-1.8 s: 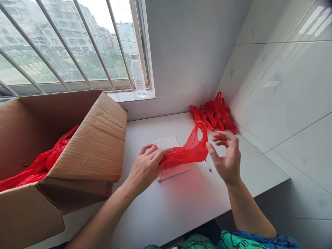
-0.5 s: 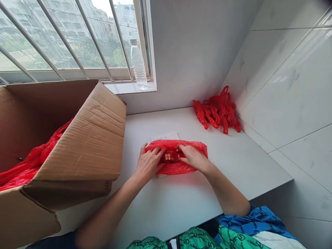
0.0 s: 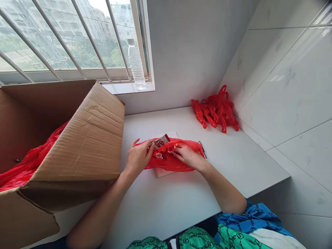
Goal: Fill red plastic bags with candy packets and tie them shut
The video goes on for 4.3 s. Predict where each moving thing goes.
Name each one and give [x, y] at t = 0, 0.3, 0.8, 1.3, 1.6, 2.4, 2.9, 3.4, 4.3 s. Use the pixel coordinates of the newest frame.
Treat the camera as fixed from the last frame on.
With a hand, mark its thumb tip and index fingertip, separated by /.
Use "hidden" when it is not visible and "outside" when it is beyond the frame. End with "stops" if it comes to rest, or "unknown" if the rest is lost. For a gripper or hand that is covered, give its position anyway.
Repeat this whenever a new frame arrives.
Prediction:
red candy packets: [163, 145] [168, 148] [170, 156] [167, 158] [166, 160] [167, 153] [172, 152] [172, 152] hidden
left hand: [153, 144]/[155, 144] [157, 146]/[162, 143] [164, 153]/[166, 145] [157, 153]/[162, 153] [152, 161]/[162, 152] [158, 151]/[160, 143] [151, 150]/[153, 141] [143, 172]/[138, 151] [171, 137]/[160, 114]

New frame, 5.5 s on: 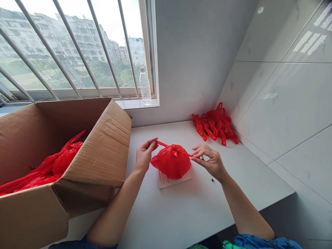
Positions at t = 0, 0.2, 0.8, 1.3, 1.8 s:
left hand: [158, 142]/[159, 140] [150, 148]/[147, 144] [172, 161]/[172, 150] [172, 162]/[172, 151] [164, 157]/[165, 157]
right hand: [191, 159]/[194, 161] [203, 168]/[201, 166] [170, 168]/[170, 149] [170, 169]/[170, 151] [174, 164]/[172, 155]

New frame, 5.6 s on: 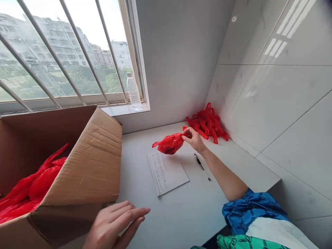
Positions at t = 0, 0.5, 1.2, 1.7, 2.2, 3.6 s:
red plastic bag: [170, 144] [169, 170] [168, 171] [167, 170] [171, 167] [169, 162]
left hand: [137, 217]/[149, 212] [166, 168]/[168, 165] [163, 168]/[162, 167] [153, 162]/[157, 157] [170, 175]/[169, 157] [159, 157]/[160, 157]
right hand: [182, 136]/[183, 135] [176, 163]/[176, 161] [175, 166]/[182, 171] [181, 166]/[177, 161] [168, 171]/[169, 156] [183, 152]/[183, 154]

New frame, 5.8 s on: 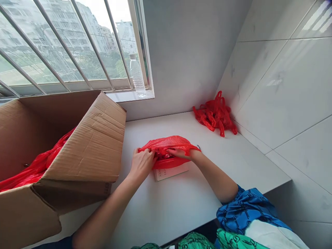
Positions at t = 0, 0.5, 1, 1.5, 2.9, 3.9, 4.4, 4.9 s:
red plastic bag: [169, 151] [168, 152] [167, 153] [168, 152] [168, 152] [166, 154] [161, 156] [162, 155]
left hand: [156, 155]/[154, 157] [153, 147]/[155, 150] [158, 149]/[161, 153] [156, 149]/[157, 145] [155, 157]/[153, 152] [160, 170]/[156, 181] [146, 181]/[147, 167] [142, 190]/[142, 185]

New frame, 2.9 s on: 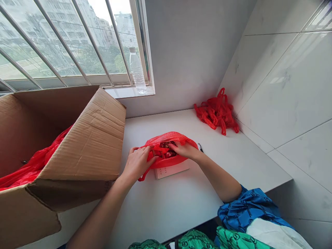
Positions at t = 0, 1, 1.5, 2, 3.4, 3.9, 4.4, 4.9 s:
red plastic bag: [169, 150] [167, 152] [162, 154] [163, 154] [165, 150] [163, 155] [163, 154] [166, 156]
left hand: [156, 155]/[154, 149] [161, 169]/[156, 179] [146, 180]/[147, 165] [142, 189]/[142, 183] [160, 140]/[163, 132] [160, 137]/[165, 136] [149, 138]/[147, 136] [158, 152]/[151, 140]

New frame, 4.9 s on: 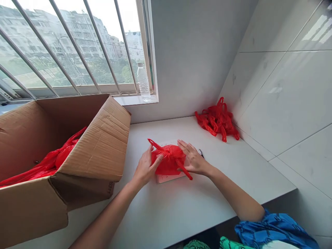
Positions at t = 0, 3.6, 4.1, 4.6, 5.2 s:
red plastic bag: hidden hidden hidden [189, 127] [164, 164]
pile of red plastic bags: [218, 120] [216, 116] [202, 122] [209, 124] [209, 124]
right hand: [179, 167]/[177, 143] [207, 120]/[214, 115] [196, 130]/[199, 126] [193, 129]/[192, 128] [173, 155]/[174, 151]

